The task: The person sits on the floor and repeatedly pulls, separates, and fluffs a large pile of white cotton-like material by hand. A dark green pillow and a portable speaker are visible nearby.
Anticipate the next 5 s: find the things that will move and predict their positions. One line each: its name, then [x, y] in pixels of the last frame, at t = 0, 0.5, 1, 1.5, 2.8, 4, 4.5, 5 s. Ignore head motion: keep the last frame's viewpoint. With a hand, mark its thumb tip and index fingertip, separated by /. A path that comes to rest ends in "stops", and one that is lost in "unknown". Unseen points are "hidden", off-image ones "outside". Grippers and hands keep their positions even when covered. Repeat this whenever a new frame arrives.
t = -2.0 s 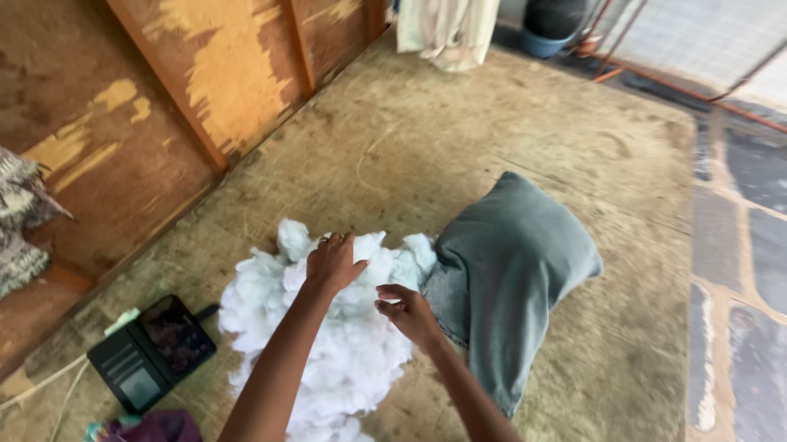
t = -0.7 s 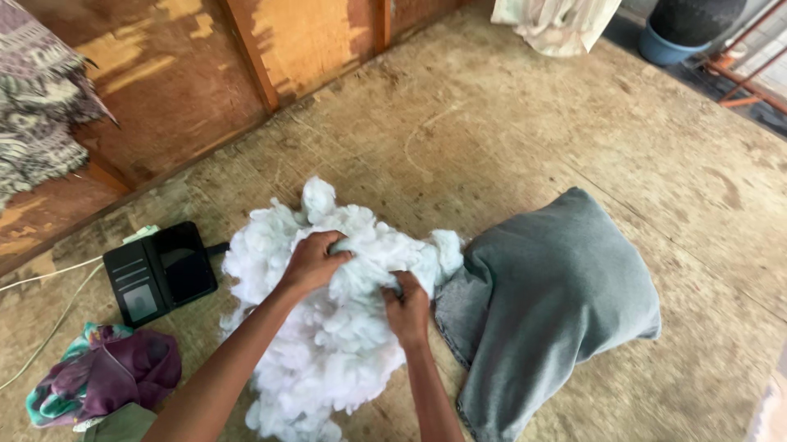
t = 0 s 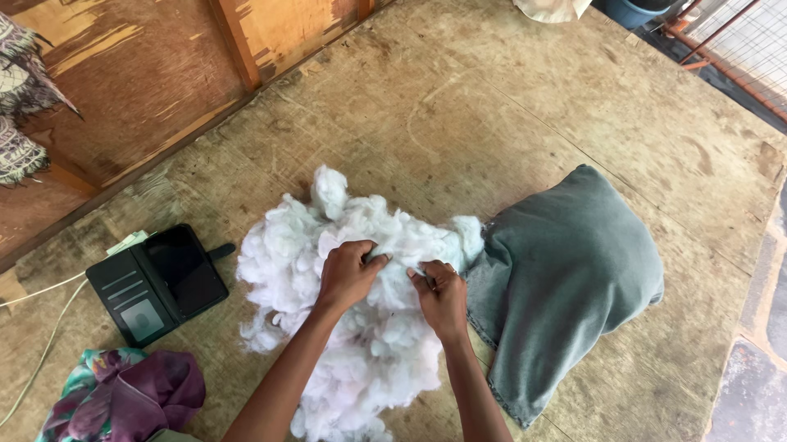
left hand: [387, 257]/[376, 262] [383, 251]/[377, 239] [404, 276]/[397, 278] [411, 289]/[403, 269] [405, 256]/[387, 268] [416, 280]/[391, 252] [400, 277]/[403, 247] [398, 279]/[401, 260]
right hand: [410, 271]/[419, 269] [434, 277]/[438, 270] [432, 277]/[441, 267] [432, 277]/[428, 271] [414, 293]/[426, 288] [441, 287]/[441, 257] [431, 295]/[436, 265] [441, 284]/[447, 263]

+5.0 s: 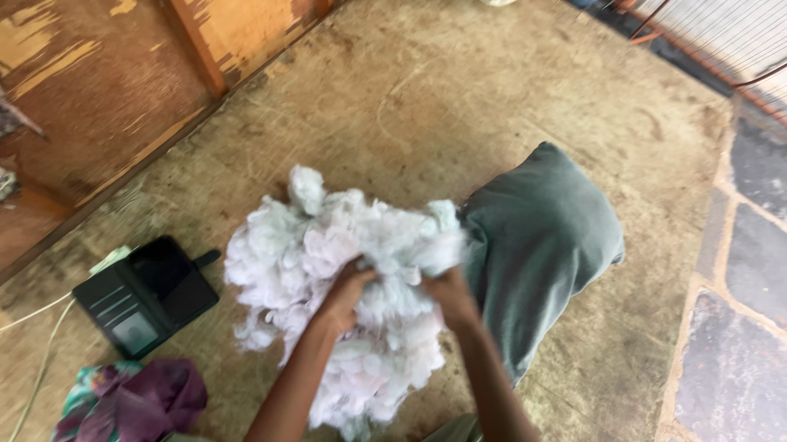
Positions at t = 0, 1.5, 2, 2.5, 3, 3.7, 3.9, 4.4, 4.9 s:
left hand: [380, 271]/[382, 252] [387, 254]/[376, 253] [400, 267]/[388, 278] [392, 263]/[383, 259] [369, 257]/[359, 254] [384, 269]/[385, 266] [375, 263]/[366, 264] [378, 262]/[379, 268] [377, 259]/[376, 252]
right hand: [422, 272]/[426, 251] [452, 268]/[457, 251] [428, 270]/[428, 260] [435, 269]/[433, 254] [435, 273]/[439, 257] [415, 285]/[421, 286] [412, 284]/[417, 269] [417, 273]/[418, 272] [434, 270]/[443, 244]

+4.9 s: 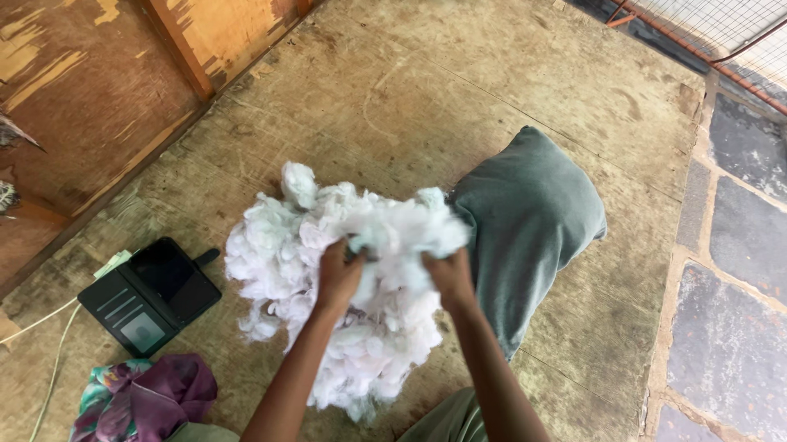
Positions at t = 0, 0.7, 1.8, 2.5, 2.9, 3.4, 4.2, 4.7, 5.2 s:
left hand: [366, 249]/[366, 243] [340, 240]/[344, 239] [348, 239]/[333, 232] [356, 249]/[346, 250] [343, 235]/[337, 238] [359, 218]/[367, 225] [382, 270]/[375, 247] [352, 257]/[350, 229] [296, 257]/[296, 245]
right hand: [423, 257]/[431, 232] [447, 255]/[451, 242] [439, 253]/[438, 238] [445, 258]/[447, 262] [444, 237]/[443, 227] [383, 286]/[395, 257] [406, 266]/[414, 246] [415, 270]/[416, 271] [460, 285]/[451, 271]

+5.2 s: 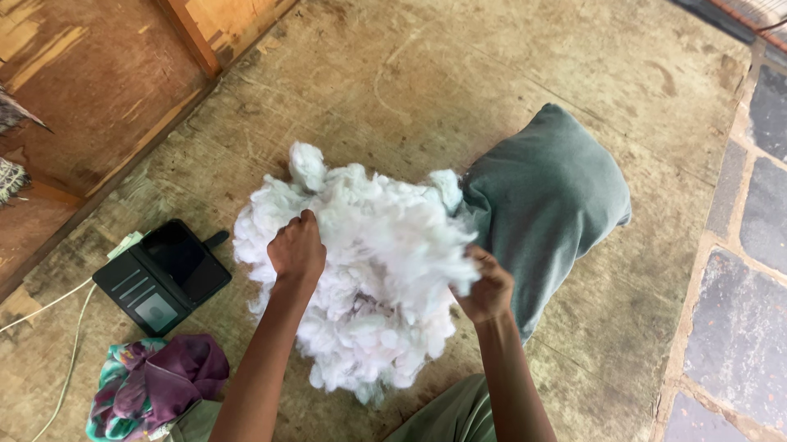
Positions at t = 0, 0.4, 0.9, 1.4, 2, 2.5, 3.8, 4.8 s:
pile of white cotton stuffing: [352, 265] [349, 260] [345, 255] [346, 254] [345, 255] [338, 261] [328, 254] [338, 242]
left hand: [307, 241]/[306, 229] [310, 251]/[306, 226] [423, 300]/[405, 261] [334, 235]/[327, 226] [372, 221]/[356, 218] [361, 234]/[345, 225] [383, 242]/[381, 224] [422, 251]/[413, 226]
right hand: [473, 274]/[465, 260] [450, 232]/[446, 216] [433, 291]/[433, 264] [485, 251]/[482, 240] [461, 235]/[458, 229] [418, 252]/[428, 264] [510, 416]/[538, 365] outside

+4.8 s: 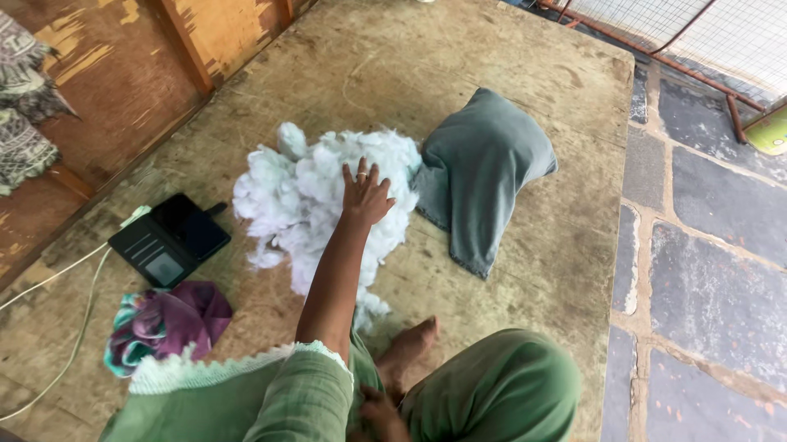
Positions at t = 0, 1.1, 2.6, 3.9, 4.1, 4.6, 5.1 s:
pile of white cotton stuffing: [326, 206] [329, 201] [329, 201] [336, 191] [338, 188] [343, 194] [342, 197]
left hand: [392, 201]/[384, 185] [370, 379]/[363, 358] [362, 383]/[331, 369] [352, 263]/[354, 258] [320, 249]/[319, 244] [316, 217]/[315, 220] [324, 213]/[322, 225]
right hand: [452, 351]/[461, 333] [420, 381]/[429, 375] [420, 374]/[424, 353] [378, 261]/[375, 261] [409, 230]/[405, 232] [425, 193]/[422, 197] [409, 208]/[415, 222]

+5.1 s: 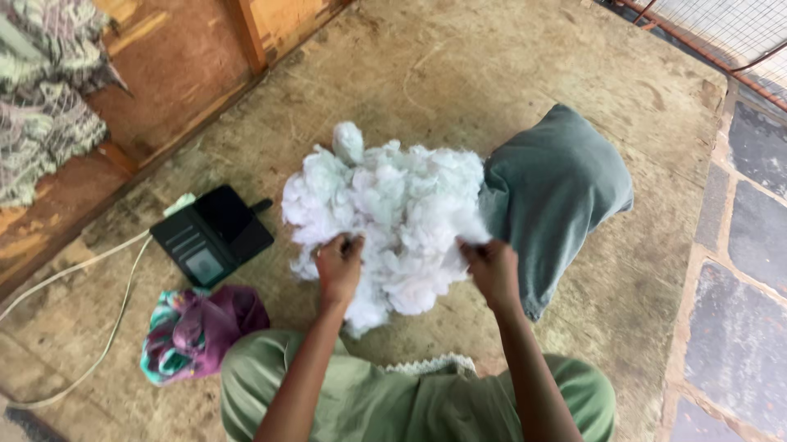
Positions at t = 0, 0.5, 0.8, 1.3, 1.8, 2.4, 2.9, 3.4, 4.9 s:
left hand: [364, 237]/[360, 248] [366, 221]/[360, 226] [398, 238]/[401, 221] [417, 203]/[418, 193] [394, 202]/[390, 194] [400, 207]/[398, 201] [396, 239]/[392, 228] [422, 240]/[418, 230] [377, 209]/[377, 207]
right hand: [462, 245]/[466, 260] [467, 219]/[463, 214] [449, 172]/[454, 156] [445, 210]/[444, 205] [482, 204]/[480, 203] [497, 201]/[493, 205] [434, 254]/[440, 230] [453, 250]/[445, 223] [482, 233]/[469, 212]

